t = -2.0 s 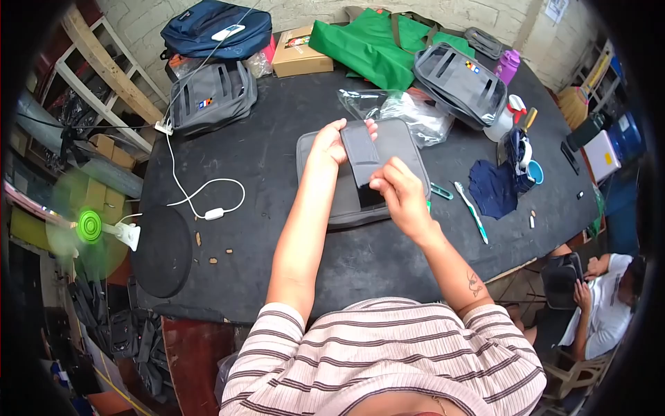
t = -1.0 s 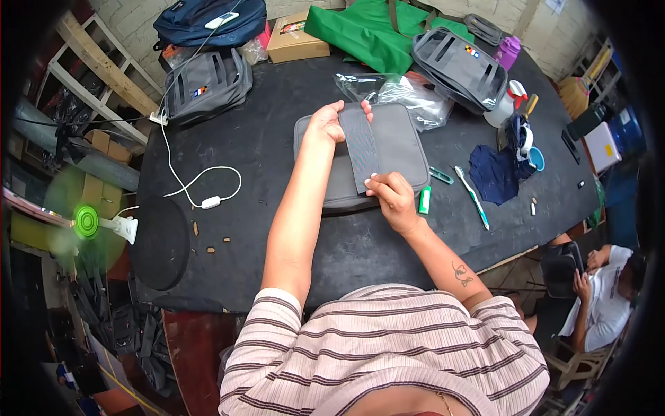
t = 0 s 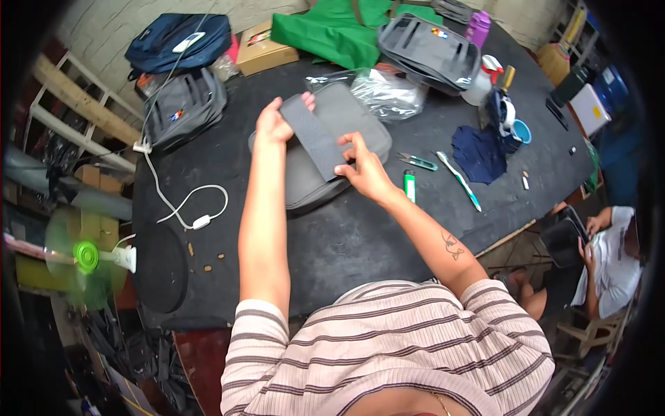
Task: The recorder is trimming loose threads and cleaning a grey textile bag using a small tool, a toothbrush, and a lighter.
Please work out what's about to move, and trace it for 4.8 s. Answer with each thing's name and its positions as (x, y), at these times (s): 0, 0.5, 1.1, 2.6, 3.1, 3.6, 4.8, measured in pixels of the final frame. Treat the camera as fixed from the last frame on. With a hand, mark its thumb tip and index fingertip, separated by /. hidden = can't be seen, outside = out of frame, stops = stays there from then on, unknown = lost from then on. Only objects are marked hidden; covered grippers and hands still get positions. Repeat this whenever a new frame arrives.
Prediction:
white and teal toothbrush: (459, 180) (471, 167) (355, 166) (554, 130) (537, 141) (531, 151) (359, 167)
left hand: (277, 97)/(303, 95) (336, 154)/(333, 142) (332, 160)/(327, 158) (301, 164)/(293, 155) (297, 172)/(286, 163) (313, 168)/(301, 160) (335, 167)/(332, 156)
right hand: (338, 170)/(342, 142) (479, 177)/(482, 178) (370, 159)/(378, 149) (565, 140)/(563, 137) (549, 146)/(547, 145) (534, 171)/(535, 159) (383, 154)/(379, 150)

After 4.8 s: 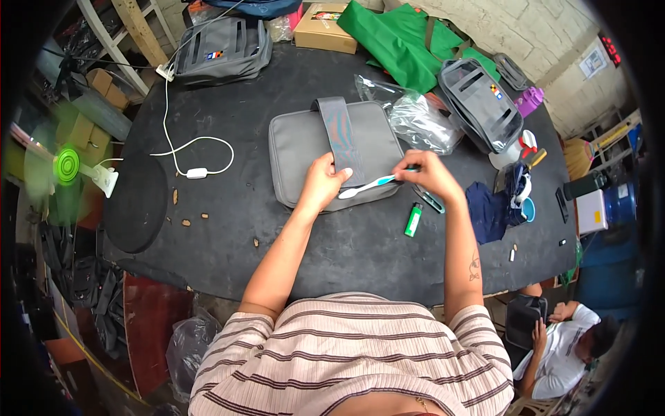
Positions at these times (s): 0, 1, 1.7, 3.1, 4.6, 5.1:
grey textile bag with strap: (337, 154) (341, 156) (343, 115) (348, 115) (275, 133) (270, 131)
white and teal toothbrush: (376, 183) (427, 158) (462, 192) (451, 210) stops
left hand: (349, 172)/(349, 160) (329, 132)/(337, 139) (344, 114)/(352, 110) (338, 106)/(347, 105) (259, 92)/(251, 78) (251, 88)/(241, 78)
right hand: (400, 178)/(398, 173) (445, 171)/(444, 169) (468, 214)/(468, 210) (461, 225)/(465, 222) (451, 221)/(453, 216) (450, 213)/(455, 208)

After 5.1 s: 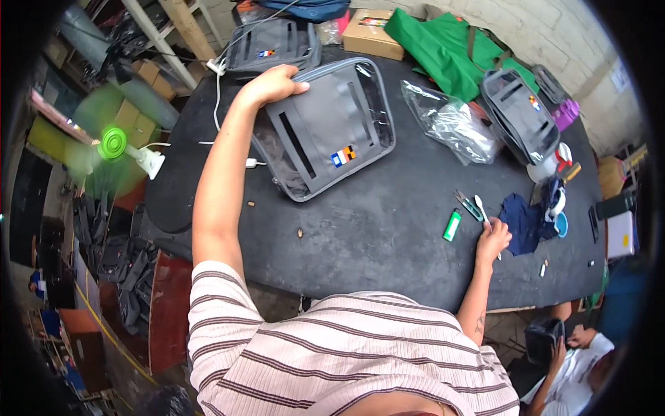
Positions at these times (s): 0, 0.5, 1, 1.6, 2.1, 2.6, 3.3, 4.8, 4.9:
grey textile bag with strap: (324, 128) (338, 131) (333, 129) (285, 161) (129, 304) hidden hidden (129, 265) (129, 265)
grey textile bag with strap: (519, 115) (519, 115) (519, 115) (519, 115) (519, 115) (519, 115) (519, 115) (418, 163) (426, 165)
white and teal toothbrush: (487, 223) (431, 173) (357, 263) (415, 217) (401, 214) (428, 214) (502, 252) stops
left hand: (309, 85)/(299, 76) (328, 88)/(315, 80) (316, 91)/(302, 82) (215, 170)/(210, 163) (125, 351)/(125, 344) (302, 176)/(291, 163) (392, 206)/(392, 184) (425, 202)/(375, 137) (418, 206)/(394, 136)
right hand: (488, 225)/(493, 220) (430, 183)/(433, 173) (373, 259)/(361, 251) (423, 225)/(421, 217) (416, 218)/(411, 211) (438, 227)/(436, 214) (510, 182)/(524, 170) (441, 223)/(450, 193) (442, 226)/(451, 202)

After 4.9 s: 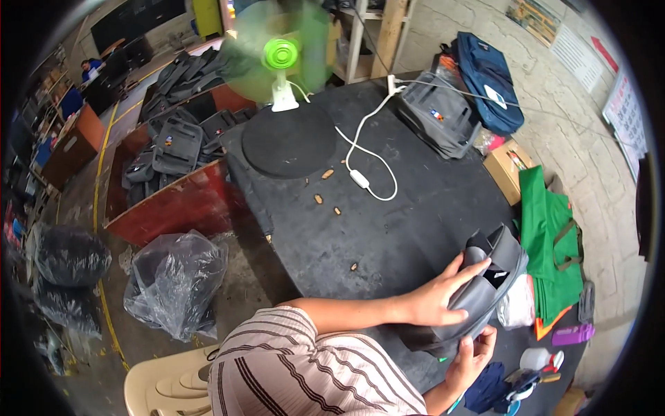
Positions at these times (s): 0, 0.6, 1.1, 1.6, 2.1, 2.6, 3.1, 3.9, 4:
grey textile bag with strap: (473, 291) (454, 292) (450, 287) (461, 283) (469, 286) (468, 290) (452, 283) (459, 281) (459, 279)
left hand: (461, 316)/(486, 259) (452, 270)/(480, 262) (457, 244)/(468, 236) (433, 286)/(451, 273) (422, 286)/(433, 266) (426, 286)/(417, 265) (434, 273)/(436, 259) (439, 282)/(425, 265) (440, 283)/(426, 266)
right hand: (464, 341)/(478, 329) (490, 333)/(515, 314) (480, 327)/(503, 315) (476, 322)/(500, 310) (473, 328)/(492, 324) (479, 328)/(499, 323) (494, 332)/(507, 326) (512, 335)/(513, 322) (513, 335)/(513, 322)

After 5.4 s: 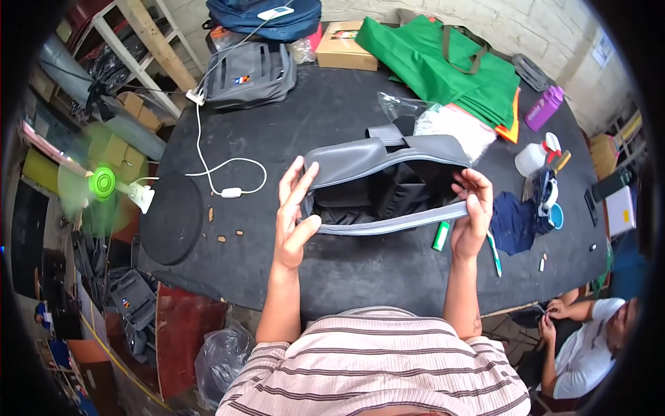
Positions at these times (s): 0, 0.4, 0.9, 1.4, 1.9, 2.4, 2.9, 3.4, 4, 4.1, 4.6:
grey textile bag with strap: (384, 185) (389, 191) (398, 191) (398, 192) (397, 192) (398, 191) (399, 193) (401, 195) (399, 195) (398, 193) (385, 190)
left hand: (319, 225)/(314, 168) (313, 223)/(309, 166) (402, 169)/(408, 133) (389, 141)/(376, 133) (385, 143)/(373, 131) (387, 147)/(376, 134) (386, 149)/(378, 134) (387, 152)/(380, 136) stops
right hand: (471, 197)/(471, 171) (471, 204)/(473, 169) (471, 209)/(460, 196) (452, 201)/(445, 203) (462, 199)/(448, 210) (458, 198)/(447, 209) (463, 196)/(451, 213) (464, 197)/(451, 214) (464, 201)/(448, 214) (463, 200)/(447, 213) (480, 226)/(487, 222)

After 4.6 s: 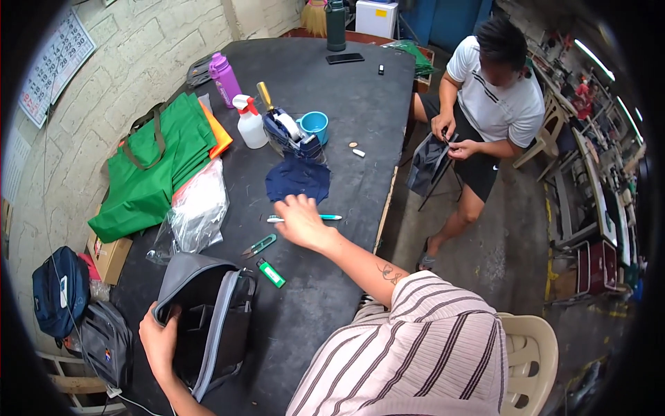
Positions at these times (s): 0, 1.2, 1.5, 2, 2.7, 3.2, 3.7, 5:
grey textile bag with strap: (206, 320) (207, 314) (213, 310) (215, 290) (216, 284) (215, 291) (214, 306) (225, 303)
white and teal toothbrush: (310, 217) (193, 291) (189, 280) (200, 257) (202, 250) (201, 266) (207, 244) (242, 247)
left hand: (176, 310)/(164, 307) (167, 279)/(178, 278) (166, 270)/(175, 267) (166, 268)/(179, 259) (168, 267)/(178, 257) (169, 267)/(181, 258) (130, 346)/(125, 340) unknown
right hand: (281, 225)/(281, 215) (212, 270)/(202, 269) (205, 251)/(192, 256) (211, 231)/(206, 234) (212, 224)/(205, 229) (212, 236)/(205, 240) (228, 239)/(222, 234) (236, 235)/(245, 237)

